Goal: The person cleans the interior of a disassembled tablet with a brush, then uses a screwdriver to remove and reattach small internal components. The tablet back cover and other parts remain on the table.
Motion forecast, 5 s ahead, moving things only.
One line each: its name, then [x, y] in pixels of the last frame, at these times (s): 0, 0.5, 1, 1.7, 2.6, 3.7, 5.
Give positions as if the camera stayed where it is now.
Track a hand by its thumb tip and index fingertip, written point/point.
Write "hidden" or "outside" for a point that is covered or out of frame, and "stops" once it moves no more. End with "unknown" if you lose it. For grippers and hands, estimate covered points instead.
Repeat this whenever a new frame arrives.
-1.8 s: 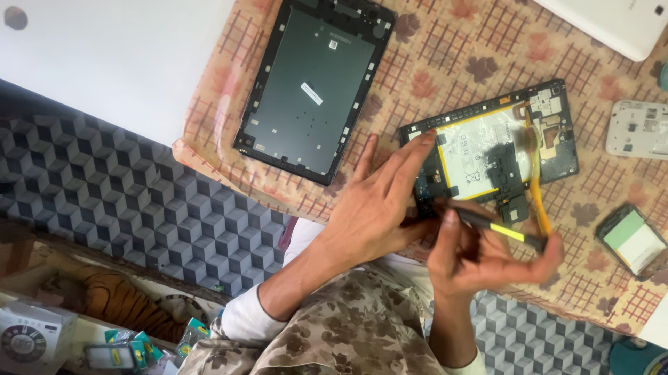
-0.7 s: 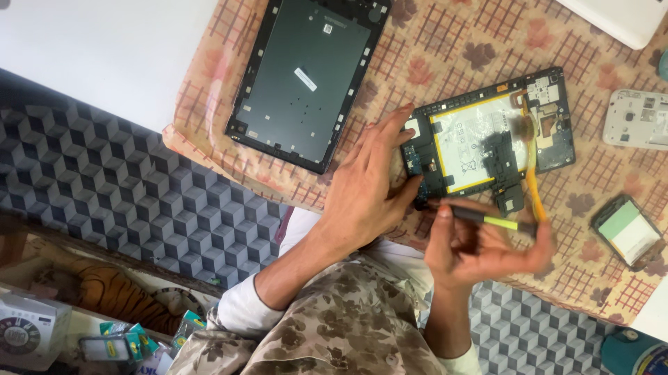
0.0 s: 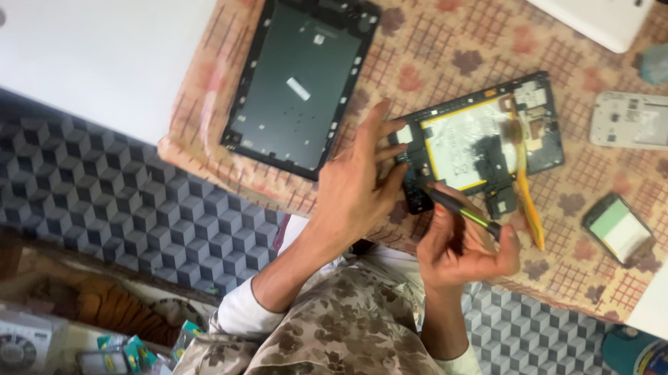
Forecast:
black and green screwdriver: [461, 209] [456, 210] [459, 204] [462, 224] [465, 231] [489, 220] [483, 208]
left hand: [399, 167]/[382, 104] [383, 161]/[394, 109] [378, 167]/[399, 119] [379, 169]/[405, 135] [385, 164]/[405, 135] [415, 180]/[439, 158] [406, 175]/[408, 124]
right hand: [441, 205]/[497, 221] [447, 212]/[501, 230] [455, 214]/[513, 237] [457, 221]/[530, 255] [448, 219]/[547, 252] [484, 226]/[561, 259] [475, 214]/[533, 240]

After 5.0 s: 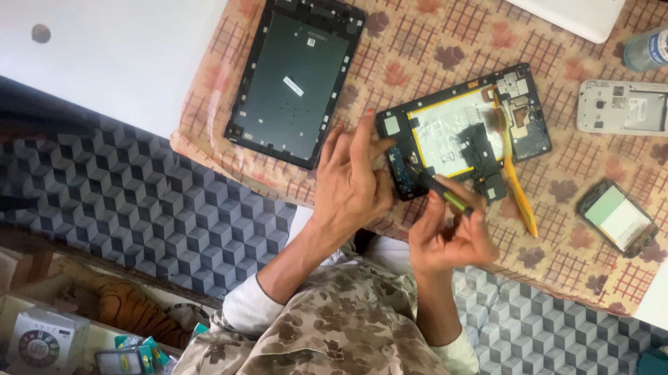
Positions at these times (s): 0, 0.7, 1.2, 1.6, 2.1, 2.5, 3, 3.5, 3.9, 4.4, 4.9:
black and green screwdriver: [444, 192] [450, 209] [616, 184] [564, 155] stops
black plastic speaker module: [482, 161] [482, 161] [482, 161] [482, 162] [442, 170] [416, 167] [401, 159] [391, 167] [396, 161] [405, 165] [404, 160]
left hand: [375, 166]/[365, 114] [371, 174]/[371, 128] [370, 185]/[374, 142] [365, 178]/[375, 140] [367, 171]/[364, 132] [383, 169]/[359, 114] [387, 167]/[375, 113] [378, 156]/[374, 115] [385, 150]/[382, 115] [401, 156]/[394, 114] [397, 148]/[385, 116]
right hand: [434, 196]/[479, 212] [435, 215]/[469, 233] [615, 195]/[632, 192] [487, 198]/[508, 176] [453, 185]/[462, 176] [429, 173]/[442, 154] [449, 188]/[424, 161] [416, 211]/[425, 198] [436, 198]/[416, 167] [421, 203]/[419, 182] [429, 194]/[424, 177]

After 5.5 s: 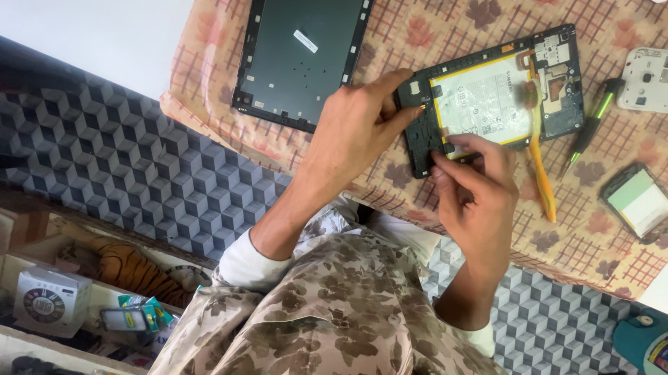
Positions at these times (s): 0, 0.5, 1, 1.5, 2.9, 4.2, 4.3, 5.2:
black plastic speaker module: [422, 126] [421, 130] [419, 129] [420, 186] [432, 118] [428, 130] [409, 110] [388, 101]
left hand: [414, 110]/[407, 70] [421, 132]/[403, 81] [419, 131]/[408, 72] [371, 167]/[389, 157] [428, 147]/[415, 88] [428, 179]/[418, 126] [408, 146]/[399, 114] [398, 154]/[389, 121]
right hand: [435, 171]/[435, 151] [430, 172]/[441, 151] [427, 172]/[453, 145] [446, 179]/[463, 169] [409, 200]/[429, 162] [453, 143]/[456, 133] [448, 146]/[452, 135] [409, 174]/[417, 152]

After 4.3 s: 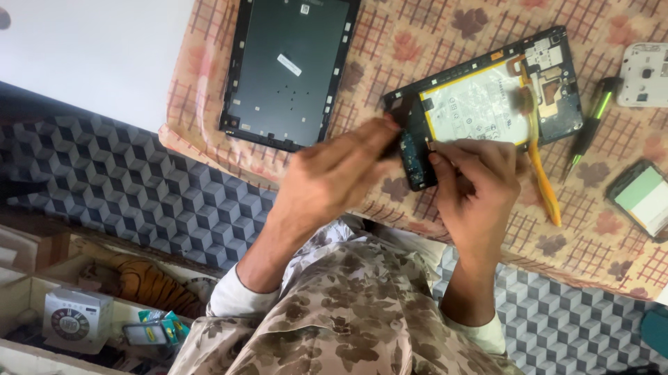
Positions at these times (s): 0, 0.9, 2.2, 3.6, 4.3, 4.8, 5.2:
black plastic speaker module: [397, 123] [372, 118] [373, 67] stops
left hand: [396, 160]/[385, 129] [385, 170]/[371, 141] [380, 150]/[385, 124] [400, 155]/[410, 113] [392, 150]/[408, 115] [386, 147]/[401, 109] [392, 146]/[405, 107]
right hand: [437, 156]/[440, 146] [401, 185]/[406, 164] [437, 155]/[429, 143] [440, 160]/[436, 147] [435, 160]/[432, 147] [429, 154]/[428, 143] [434, 152]/[428, 140]

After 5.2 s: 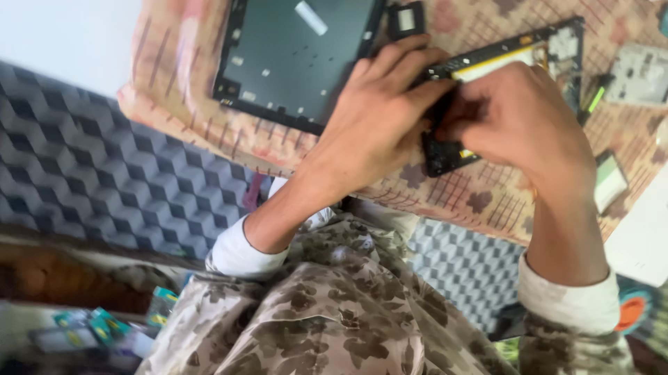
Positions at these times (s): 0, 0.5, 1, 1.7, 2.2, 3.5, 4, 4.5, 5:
black plastic speaker module: [407, 24] [434, 50] [452, 119] [429, 120] [440, 121] [442, 123] [440, 127] [441, 131] [444, 118]
left hand: [422, 124]/[445, 81] [438, 129]/[455, 120] [421, 109]/[443, 69] [419, 110]/[475, 23] [443, 106]/[450, 38] [434, 114]/[441, 39] [439, 128]/[452, 74] [437, 133]/[455, 75] [442, 139]/[437, 73]
right hand: [454, 131]/[447, 118] [505, 136]/[499, 110] [455, 147]/[475, 119] [451, 130]/[464, 129] [449, 156]/[456, 139] [444, 168]/[474, 144] [441, 168]/[456, 157] [442, 167]/[459, 159] [467, 179]/[460, 145]

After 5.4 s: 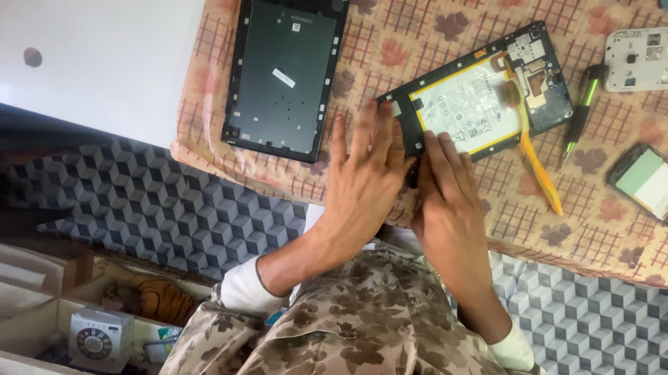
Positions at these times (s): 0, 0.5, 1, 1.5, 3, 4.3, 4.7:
black plastic speaker module: [409, 135] [415, 128] [415, 135] [441, 100] [440, 133] [426, 115] [422, 122]
yellow toothbrush: [527, 146] [527, 146] [527, 146] [527, 146] [608, 124] [422, 228] [546, 215]
opened tablet with exposed battery: [476, 102] [476, 102] [476, 102] [500, 86] [513, 87] [501, 84] [495, 81]
left hand: [404, 159]/[391, 122] [406, 169]/[405, 118] [403, 164]/[398, 98] [404, 76]/[402, 58] [437, 163]/[414, 72] [451, 157]/[417, 52] [438, 163]/[413, 60]
right hand: [428, 199]/[427, 157] [433, 173]/[418, 133] [405, 189]/[429, 141] [433, 168]/[436, 153] [582, 163]/[613, 148] [435, 264]/[433, 236] [527, 271]/[524, 250]

